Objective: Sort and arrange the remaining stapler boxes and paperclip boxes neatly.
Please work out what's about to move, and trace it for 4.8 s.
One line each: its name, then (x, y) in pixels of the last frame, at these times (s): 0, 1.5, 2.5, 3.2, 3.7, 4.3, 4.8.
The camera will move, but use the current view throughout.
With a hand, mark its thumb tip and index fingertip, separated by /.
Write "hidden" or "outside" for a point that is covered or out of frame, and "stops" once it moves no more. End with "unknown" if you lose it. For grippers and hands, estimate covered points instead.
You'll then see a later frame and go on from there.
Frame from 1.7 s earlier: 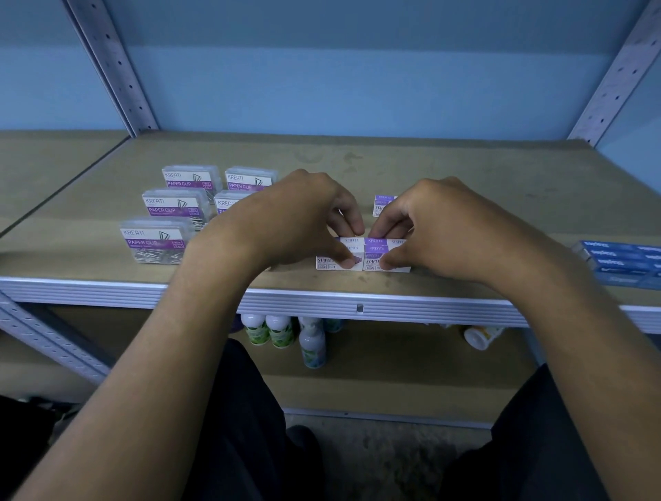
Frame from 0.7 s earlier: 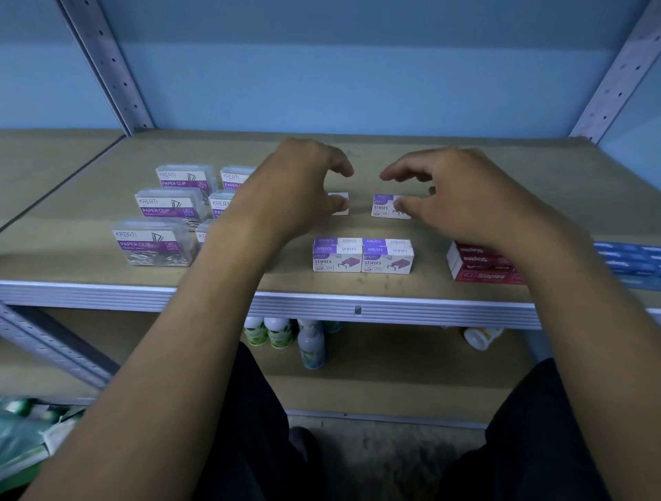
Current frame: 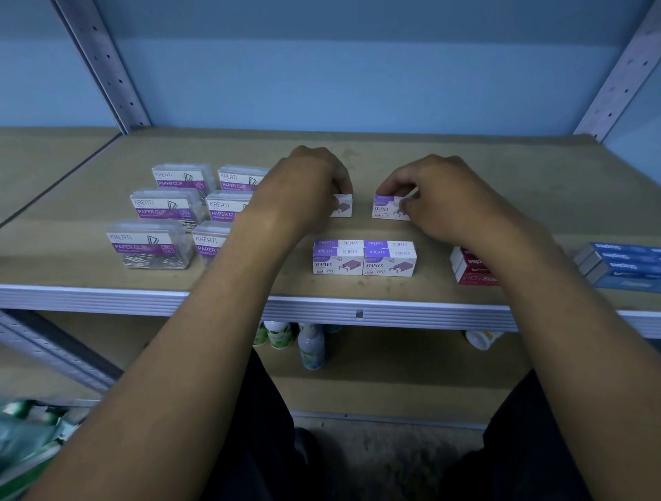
purple and white staple box: (340, 206) (349, 231) (344, 239) (345, 238) (339, 240) stops
purple and white staple box: (391, 208) (384, 232) (387, 241) (386, 240) (386, 242) (386, 242) hidden
left hand: (332, 193)/(348, 188) (341, 223)/(363, 220) (358, 272)/(363, 225) (356, 264)/(361, 236) (282, 163)/(275, 136) (199, 171)/(187, 156) (168, 174)/(183, 180)
right hand: (411, 198)/(379, 193) (404, 221)/(369, 223) (374, 281)/(362, 233) (372, 272)/(364, 238) (342, 206)/(334, 168) (252, 192)/(244, 165) (239, 197)/(224, 179)

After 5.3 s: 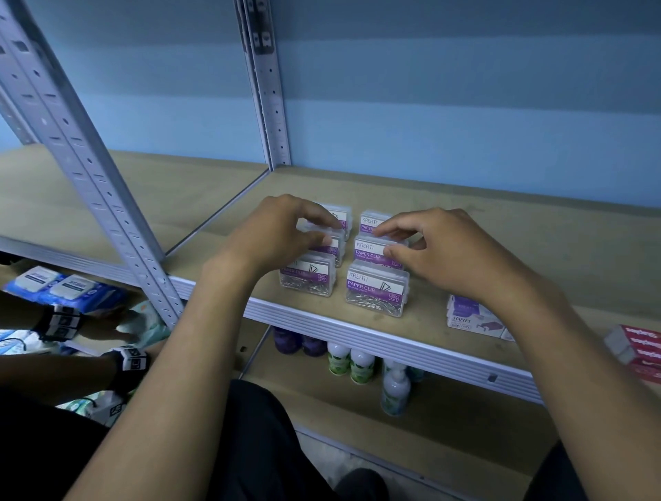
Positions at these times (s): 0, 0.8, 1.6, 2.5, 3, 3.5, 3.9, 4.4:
clear paperclip box: (308, 274) (308, 274) (315, 277) stops
left hand: (329, 236)/(340, 222) (325, 243)/(341, 234) (322, 283)/(342, 236) (338, 281)/(352, 230) (344, 214)/(341, 190) (336, 219)/(350, 203) (333, 218)/(349, 207) (331, 217)/(351, 208)
right hand: (384, 250)/(371, 233) (388, 257)/(369, 242) (374, 299)/(365, 242) (365, 289)/(362, 238) (384, 226)/(381, 207) (391, 222)/(377, 211) (395, 223)/(381, 212) (395, 225)/(377, 215)

